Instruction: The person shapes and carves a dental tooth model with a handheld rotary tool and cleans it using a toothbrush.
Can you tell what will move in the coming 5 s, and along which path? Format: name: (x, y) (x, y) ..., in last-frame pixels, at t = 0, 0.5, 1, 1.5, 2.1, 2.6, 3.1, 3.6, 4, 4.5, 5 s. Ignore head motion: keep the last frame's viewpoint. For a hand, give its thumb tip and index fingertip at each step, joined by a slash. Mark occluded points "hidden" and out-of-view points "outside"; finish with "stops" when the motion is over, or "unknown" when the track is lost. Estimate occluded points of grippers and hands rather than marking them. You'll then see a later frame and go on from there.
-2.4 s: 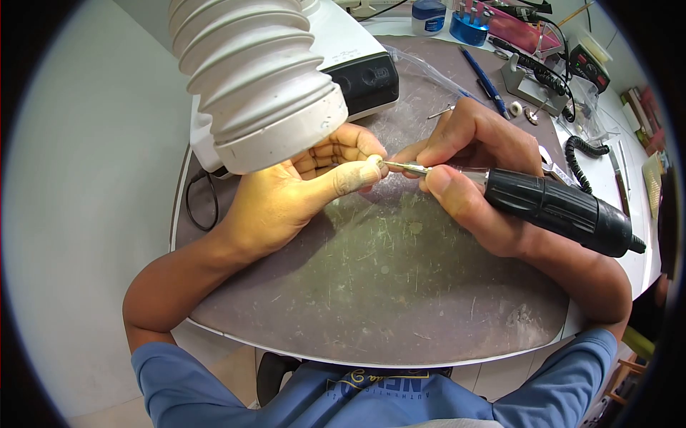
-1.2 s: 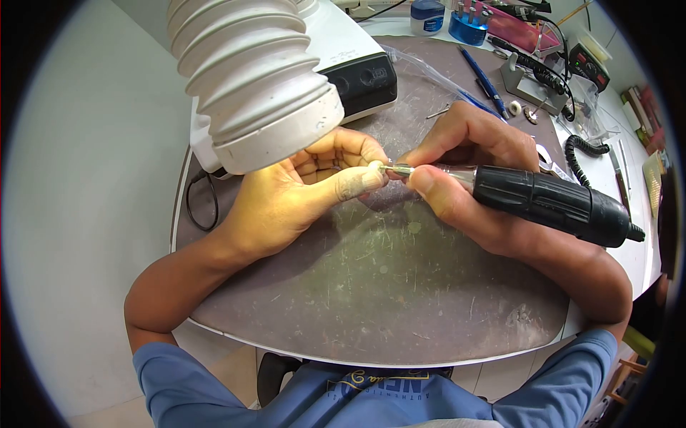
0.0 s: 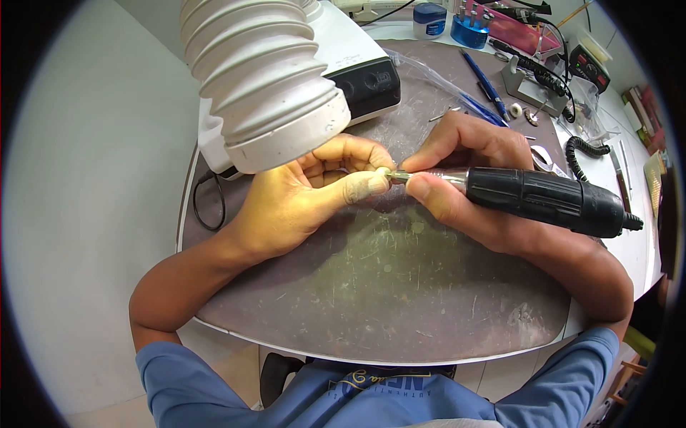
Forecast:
black rotary handpiece: (525, 196) (527, 198) (520, 205) (520, 207) (519, 205) (513, 205) (507, 202) (515, 202) (517, 204) (539, 190) (549, 143)
thin metal bur: (389, 174) (389, 173) (384, 163) (386, 167) (388, 175) (382, 170) (378, 167) (383, 168) (385, 167) (392, 160) (425, 126)
left hand: (381, 180)/(384, 168) (380, 177)/(385, 163) (374, 164)/(383, 155) (380, 169)/(386, 162) (380, 177)/(387, 164) (375, 165)/(384, 157) (369, 160)/(381, 153) (370, 161)/(384, 154) (376, 169)/(382, 161) (376, 170)/(380, 152) (377, 165)/(382, 150)
right hand: (411, 182)/(420, 169) (418, 183)/(421, 173) (414, 187)/(417, 162) (415, 190)/(420, 168) (420, 189)/(421, 172) (421, 188)/(423, 170) (422, 185)/(423, 167) (412, 188)/(414, 165) (415, 187)/(419, 168) (433, 165)/(434, 158) (458, 100)/(457, 125)

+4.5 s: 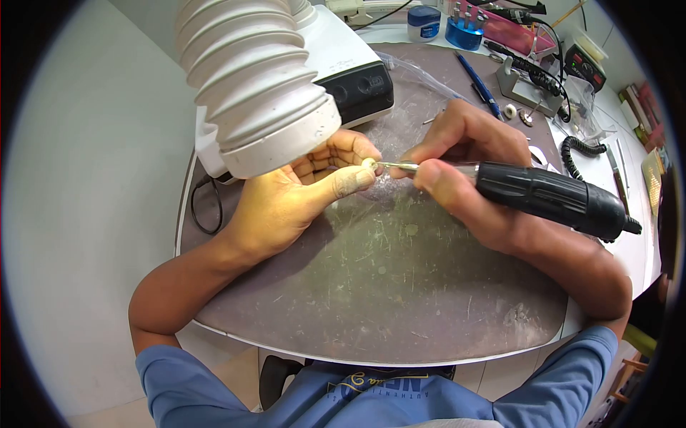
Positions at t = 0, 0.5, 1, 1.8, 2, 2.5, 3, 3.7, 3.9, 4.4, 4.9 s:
black rotary handpiece: (533, 190) (541, 146) (588, 206) (550, 233) (545, 219) stops
clear and blue toothbrush: (434, 81) (434, 81) (434, 81) (434, 81) (434, 81) (488, 98) (538, 155) (550, 168) (501, 193) (492, 200) (544, 170)
ivory tooth model: (370, 164) (375, 167) hidden hidden hidden hidden (462, 183) (452, 170) stops
thin metal bur: (385, 164) (416, 130) (570, 299) (570, 304) (560, 314) stops
left hand: (368, 174)/(372, 156) (369, 169)/(374, 154) (381, 241)/(391, 229) (378, 236)/(390, 226) (376, 218)/(385, 210) (382, 203)/(400, 195) (459, 188)/(468, 167) (447, 174)/(459, 165) (449, 173)/(461, 164) (450, 168)/(462, 163) (445, 161)/(465, 162)
right hand: (423, 169)/(425, 161) (448, 103)/(448, 127) (568, 217)/(563, 198) (557, 241)/(582, 210) (514, 116)/(520, 105) (454, 33)/(444, 9) (549, 164)/(534, 117) (564, 180)/(551, 128) (533, 205)/(510, 155) (524, 209)/(507, 160) (556, 183)/(549, 147)

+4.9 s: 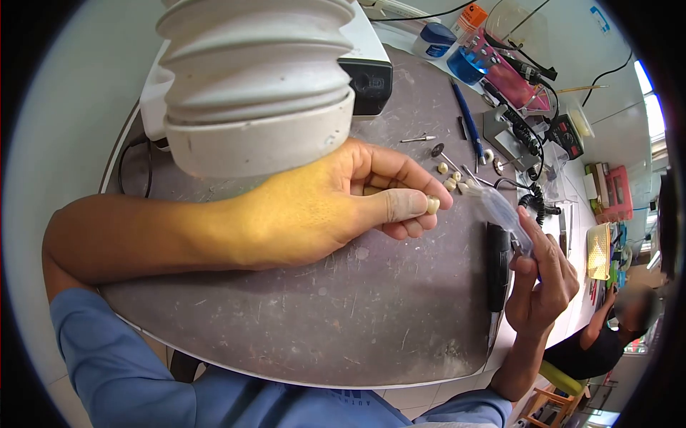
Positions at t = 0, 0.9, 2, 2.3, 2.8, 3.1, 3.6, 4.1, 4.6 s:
clear and blue toothbrush: (519, 233) (519, 226) (540, 205) (538, 206) (525, 223) (525, 231) (516, 227) (523, 221) (526, 221)
ivory tooth model: (432, 204) (430, 204) (390, 217) (392, 216) (393, 216) (418, 196) (428, 193) (424, 194) hidden
left hand: (433, 201)/(445, 202) (428, 197)/(441, 196) (381, 215)/(394, 210) (380, 214)/(392, 209) (377, 220)/(391, 208) (415, 210)/(427, 190) (432, 205)/(438, 190) (430, 208)/(438, 192) (399, 232)/(410, 217)
right hand: (521, 244)/(525, 210) (519, 235)/(521, 201) (538, 227)/(541, 202) (539, 232)/(540, 203) (526, 240)/(530, 209) (528, 252)/(532, 210) (524, 245)/(525, 211) (526, 237)/(529, 209) (532, 235)/(535, 207)

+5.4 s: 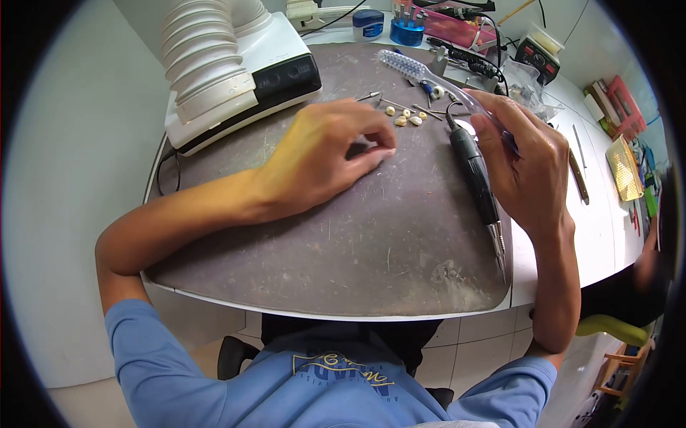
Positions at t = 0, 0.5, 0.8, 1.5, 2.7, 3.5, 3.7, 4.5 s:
clear and blue toothbrush: (459, 96) (465, 90) (462, 89) (461, 91) (455, 107) (462, 92) (466, 90) (400, 105)
white tooth model: (416, 121) (416, 121) (416, 121) (416, 121) (416, 121) (399, 139) (395, 144) (327, 154)
left hand: (380, 150)/(385, 140) (391, 111)/(399, 99) (403, 119)/(407, 108) (385, 149)/(394, 141) (360, 120)/(373, 106) (424, 136)/(427, 123) (382, 138)/(391, 126) (306, 150)/(321, 145)
right hand: (478, 115)/(474, 96) (483, 111)/(483, 91) (482, 114)/(481, 94) (477, 111)/(476, 90) (472, 120)/(465, 97) (485, 112)/(480, 90) (488, 108)/(485, 88) (403, 112)/(410, 99)

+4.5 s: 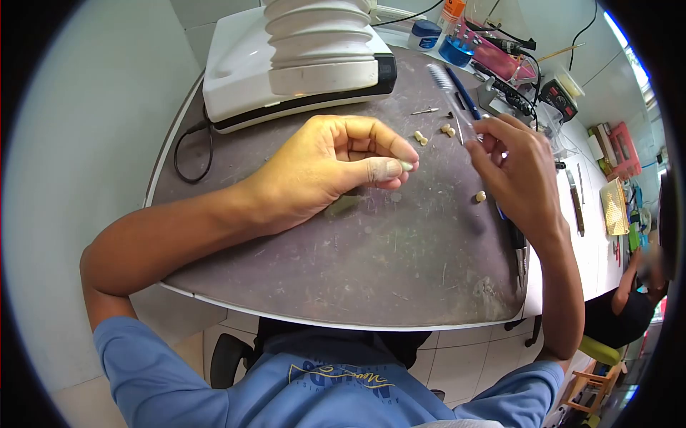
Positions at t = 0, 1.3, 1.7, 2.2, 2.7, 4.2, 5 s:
black rotary handpiece: (518, 238) (606, 192) (548, 199) (538, 303) (554, 320) (521, 233) (524, 235)
clear and blue toothbrush: (467, 131) (445, 139) stops
white tooth model: (406, 166) (406, 169) (371, 163) (366, 166) stops
thin metal bur: (522, 284) hidden (451, 167) (509, 402) hidden hidden hidden
metal bur with small dark tip: hidden hidden hidden hidden hidden (472, 136) (520, 132)
left hand: (403, 162)/(411, 158) (402, 176)/(411, 164) (367, 169)/(375, 148) (485, 314)/(532, 296) (528, 330)/(531, 298) (528, 275)/(518, 248) (528, 278)/(511, 254)
right hand: (477, 141)/(480, 129) (610, 193)/(587, 205) (522, 167)/(489, 158) (544, 318)/(517, 343) (578, 375)/(607, 294) (478, 134)/(484, 144) (520, 99)/(513, 91)

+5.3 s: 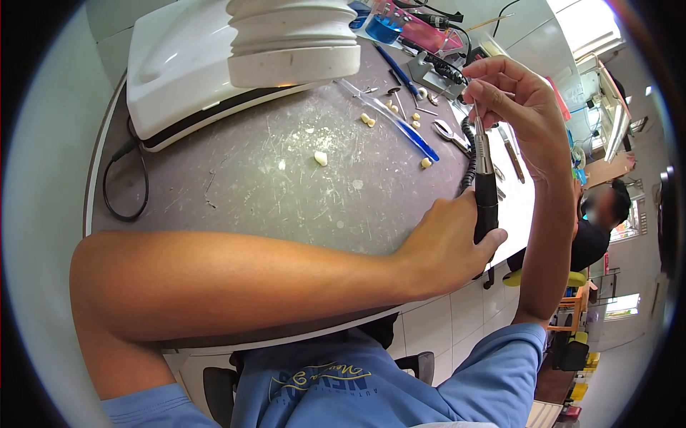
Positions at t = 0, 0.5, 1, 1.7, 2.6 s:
black rotary handpiece: (487, 196) (482, 190) (477, 185) (501, 225) (545, 255)
metal bur with small dark tip: (475, 106) (460, 108) (455, 103) (520, 145) hidden
left hand: (499, 229)/(475, 214) (498, 223)/(473, 216) (495, 220)/(473, 213) (502, 252)/(502, 236) (324, 151)/(352, 106)
right hand: (475, 80)/(464, 71) (461, 99)/(455, 91) (466, 159)/(487, 170) (537, 229)/(525, 197) (497, 274)/(463, 274)

